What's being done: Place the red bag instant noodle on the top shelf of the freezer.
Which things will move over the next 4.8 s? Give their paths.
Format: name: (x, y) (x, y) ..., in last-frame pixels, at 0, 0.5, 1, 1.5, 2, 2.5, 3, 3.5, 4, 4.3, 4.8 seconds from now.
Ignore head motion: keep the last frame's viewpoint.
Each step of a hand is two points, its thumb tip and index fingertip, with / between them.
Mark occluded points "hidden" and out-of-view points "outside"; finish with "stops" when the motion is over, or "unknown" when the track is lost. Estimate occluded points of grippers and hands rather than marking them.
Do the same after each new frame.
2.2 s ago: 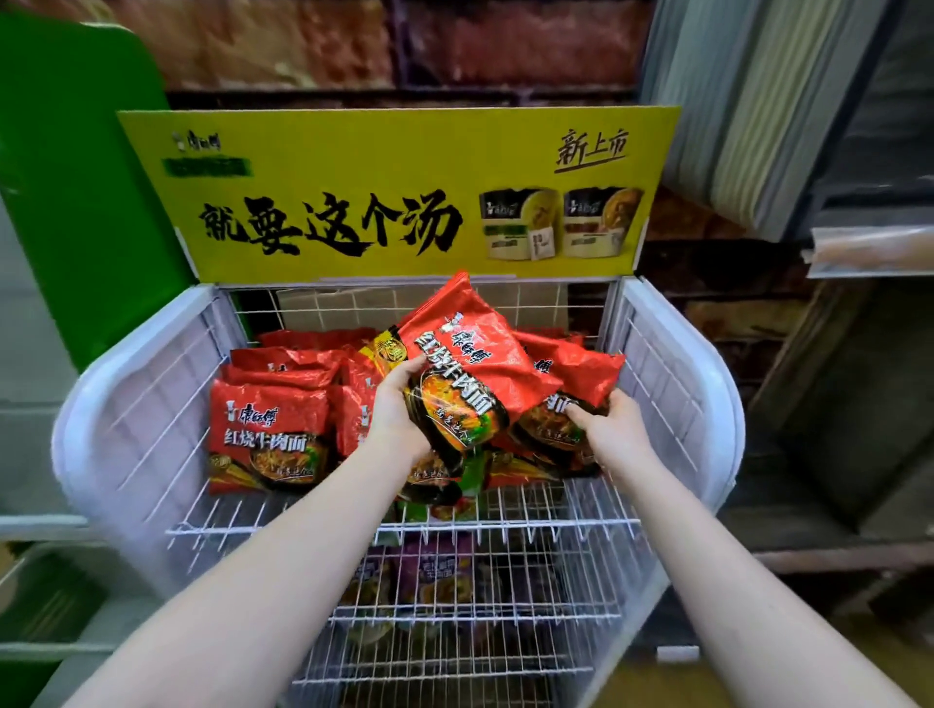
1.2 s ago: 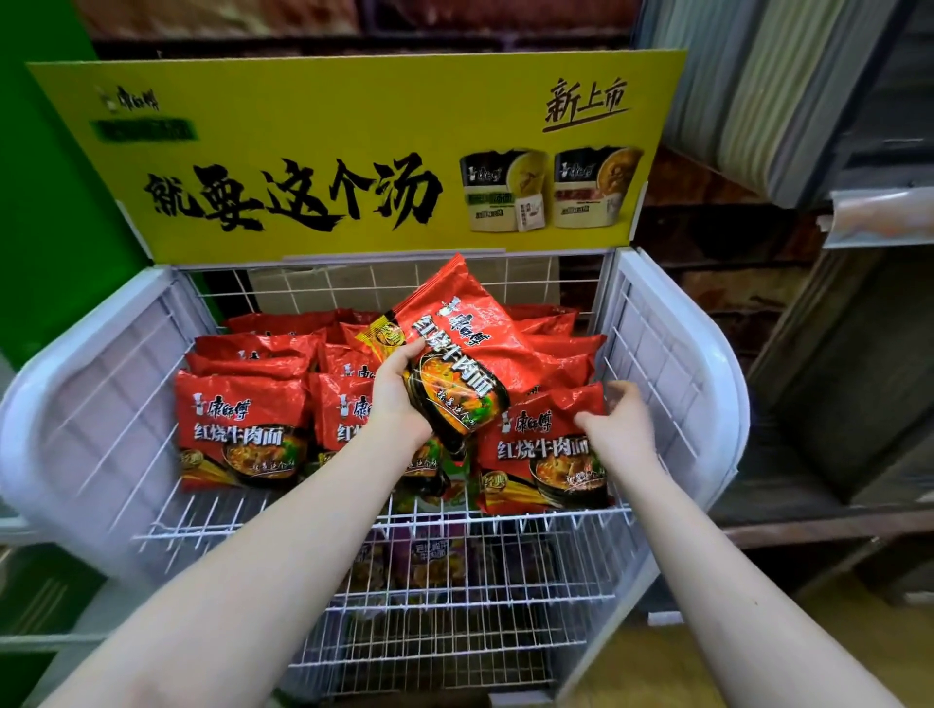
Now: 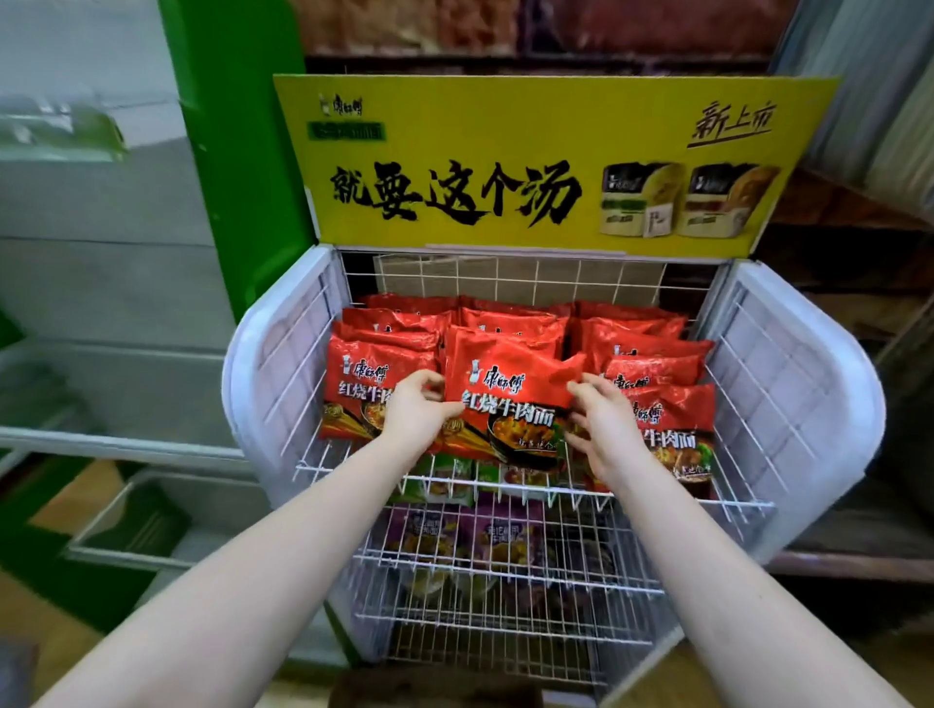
red instant noodle bag: (508, 401) (503, 433) (494, 432) stops
red instant noodle bag: (371, 388) (371, 388) (371, 388) (371, 388) (371, 388) (371, 388) (378, 387) (389, 388) (397, 378) stops
left hand: (466, 405)/(447, 384) (464, 420)/(430, 395) (396, 397)/(383, 373) (330, 416)/(338, 385) (328, 433)/(330, 405) (346, 405)/(332, 367) (378, 391)/(326, 374) (380, 357)/(341, 367) (375, 326)/(363, 342) (382, 332)/(363, 339) (383, 331)/(362, 337)
right hand: (568, 381)/(574, 372) (573, 384)/(580, 376) (531, 399)/(538, 378) (433, 400)/(440, 374) (399, 441)/(400, 423) (380, 406)/(385, 391) (406, 394)/(425, 384) (413, 369)/(443, 372) (424, 342)/(450, 347) (434, 346)/(452, 347) (422, 336)/(449, 319)

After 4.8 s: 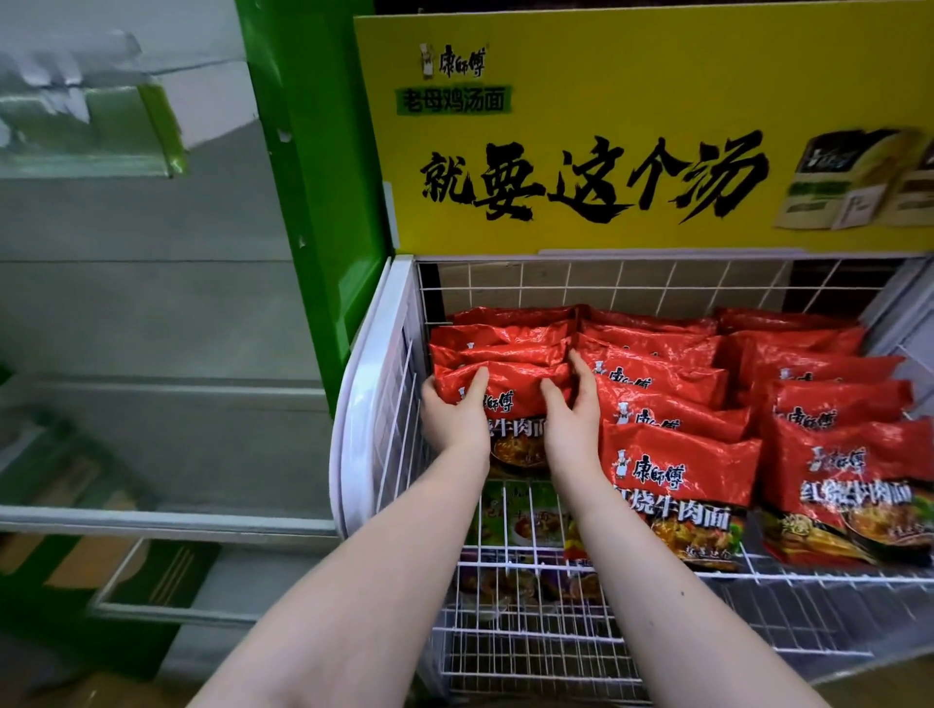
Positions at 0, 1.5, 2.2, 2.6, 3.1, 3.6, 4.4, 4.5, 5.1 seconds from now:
red instant noodle bag: (674, 496) (674, 496) (670, 504) (657, 488) (654, 464) (658, 443) (666, 440) (670, 438) (657, 438)
left hand: (485, 363)/(451, 368) (570, 350)/(508, 315) (618, 443)/(592, 415) (636, 488)/(579, 457) (620, 436)/(601, 423) (605, 396)/(565, 378) (657, 371)/(597, 371) (672, 372)/(609, 376) (637, 380)/(581, 382)
right hand: (546, 372)/(570, 344) (689, 349)/(684, 316) (747, 477)/(749, 439) (701, 478)/(731, 468) (687, 429)/(700, 422) (691, 403)/(721, 386) (693, 385)/(719, 375) (698, 381)/(723, 372) (684, 384)/(708, 373)

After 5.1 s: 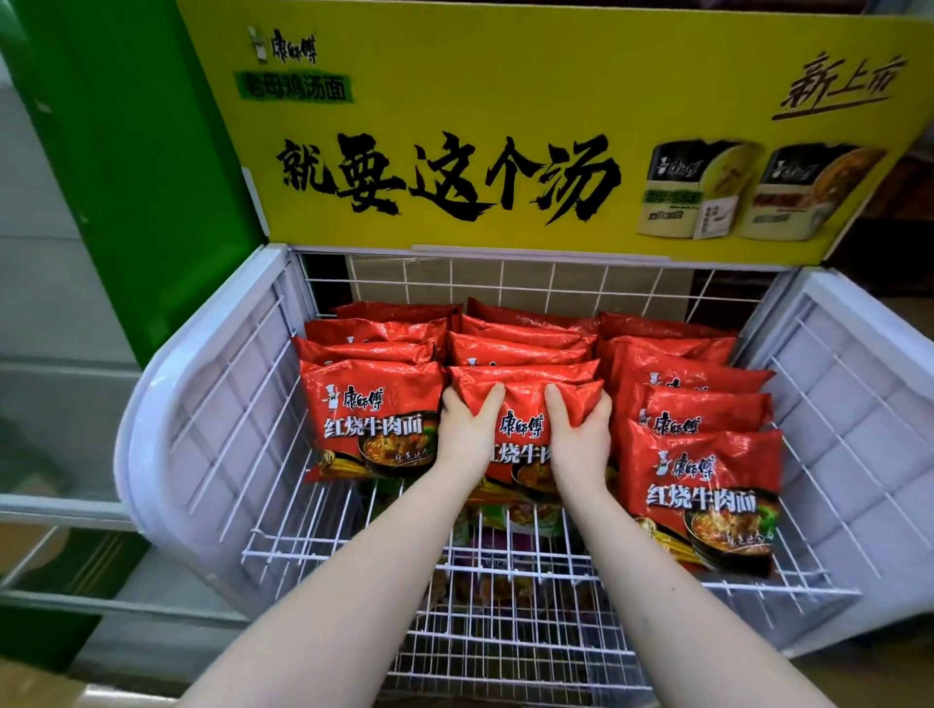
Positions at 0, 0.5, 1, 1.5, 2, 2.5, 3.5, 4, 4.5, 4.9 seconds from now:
red instant noodle bag: (702, 496) (702, 496) (702, 496) (702, 496) (696, 498) (688, 482) (702, 462) (685, 465) stops
left hand: (503, 380)/(463, 381) (484, 341)/(453, 317) (506, 359)/(504, 349) (634, 393)/(621, 396) (658, 444)/(615, 446) (646, 424)/(604, 420) (665, 399)/(618, 346) (688, 394)/(645, 348) (696, 390)/(652, 343) (661, 434)/(632, 410)
right hand: (550, 386)/(584, 377) (565, 359)/(589, 315) (558, 395)/(567, 348) (680, 422)/(694, 371) (718, 457)/(781, 422) (734, 422)/(735, 421) (743, 400)/(768, 385) (703, 374)/(693, 347) (708, 375)/(706, 348) (774, 389)/(770, 380)

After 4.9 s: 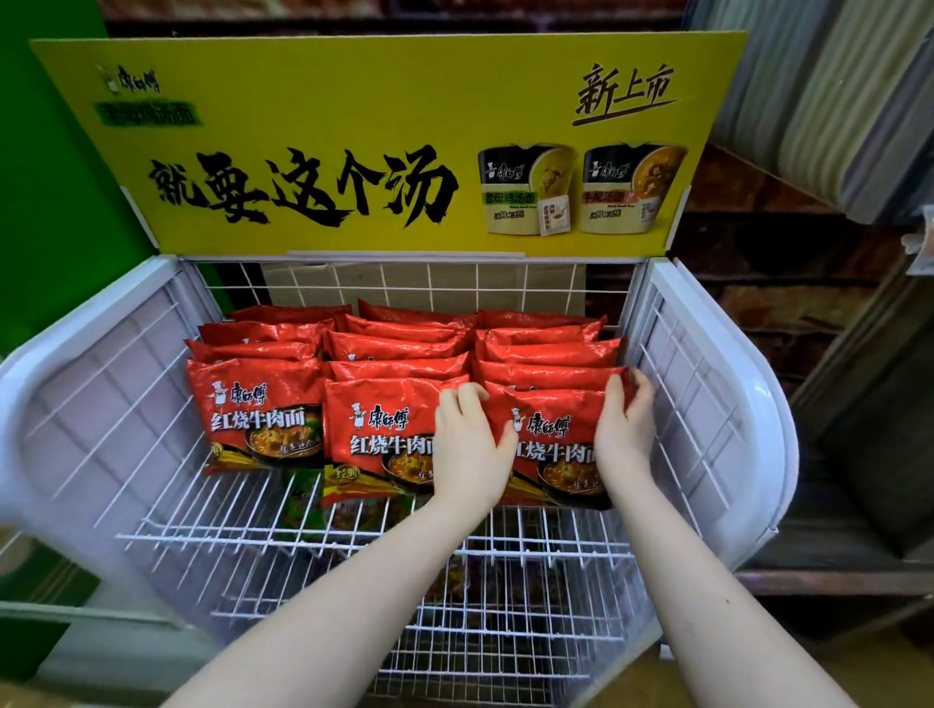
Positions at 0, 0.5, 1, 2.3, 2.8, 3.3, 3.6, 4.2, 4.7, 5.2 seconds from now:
green instant noodle bag: hidden hidden hidden (317, 500) (317, 500) (317, 500) (323, 501) (329, 503) (336, 492) (338, 481)
left hand: (509, 416)/(485, 395) (514, 423)/(496, 393) (498, 406)/(479, 377) (177, 624)/(169, 602) (173, 637)/(179, 606) (272, 555)/(264, 507) (319, 517)/(279, 473) (319, 525)/(284, 473) (334, 514)/(294, 460) (324, 491)/(295, 446)
right hand: (617, 371)/(625, 364) (611, 374)/(610, 376) (607, 361)/(628, 350) (250, 595)/(270, 557) (209, 623)/(224, 594) (303, 546)/(318, 534) (345, 517)/(383, 499) (354, 507)/(386, 490) (352, 481)/(379, 475) (334, 468)/(363, 461)

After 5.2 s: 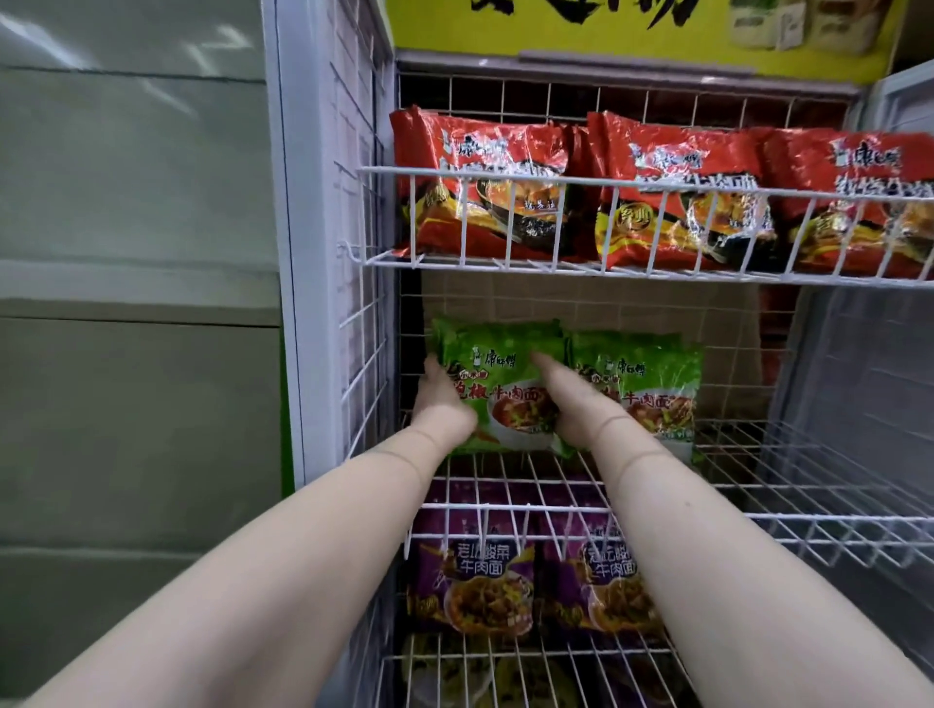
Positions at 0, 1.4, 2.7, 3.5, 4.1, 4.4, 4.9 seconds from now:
purple instant noodle bag: (476, 566) (476, 566) (476, 566) (476, 566) (473, 567) (473, 561) (476, 539)
left hand: (474, 412)/(432, 357) (622, 433)/(580, 372) (654, 369)/(629, 344) (548, 634)/(552, 638) (474, 600)/(419, 559) (478, 618)/(404, 551) (472, 589)/(419, 533)
right hand: (520, 340)/(524, 377) (668, 375)/(668, 390) (677, 335)/(669, 321) (615, 600)/(597, 592) (539, 587)/(543, 577) (507, 578)/(523, 572) (501, 561)/(521, 544)

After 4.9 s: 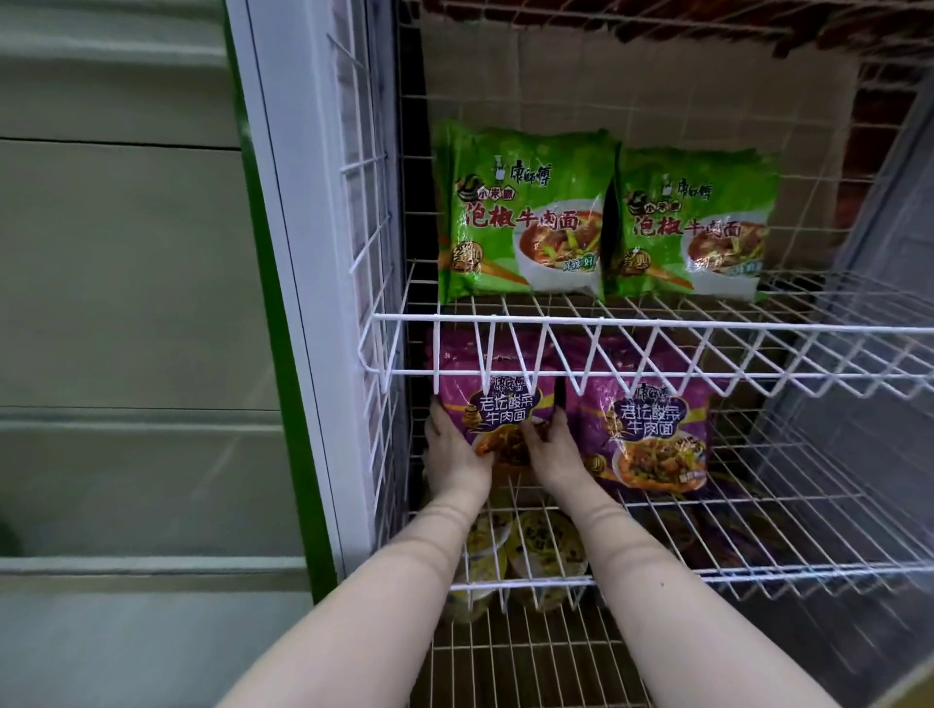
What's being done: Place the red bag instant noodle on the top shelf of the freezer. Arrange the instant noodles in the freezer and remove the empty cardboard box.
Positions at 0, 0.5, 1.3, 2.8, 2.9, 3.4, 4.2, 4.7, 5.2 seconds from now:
purple instant noodle bag: (642, 418) (642, 418) (641, 417) (635, 407) stops
left hand: (493, 448)/(434, 395) (479, 434)/(419, 389) (632, 505)/(625, 443) (641, 463)/(603, 404) (631, 461)/(598, 403) (648, 471)/(633, 446) unknown
right hand: (524, 420)/(543, 406) (538, 419)/(544, 430) (660, 455)/(687, 425) (648, 427)/(668, 396) (651, 426)/(670, 398) (698, 438)/(701, 417) unknown

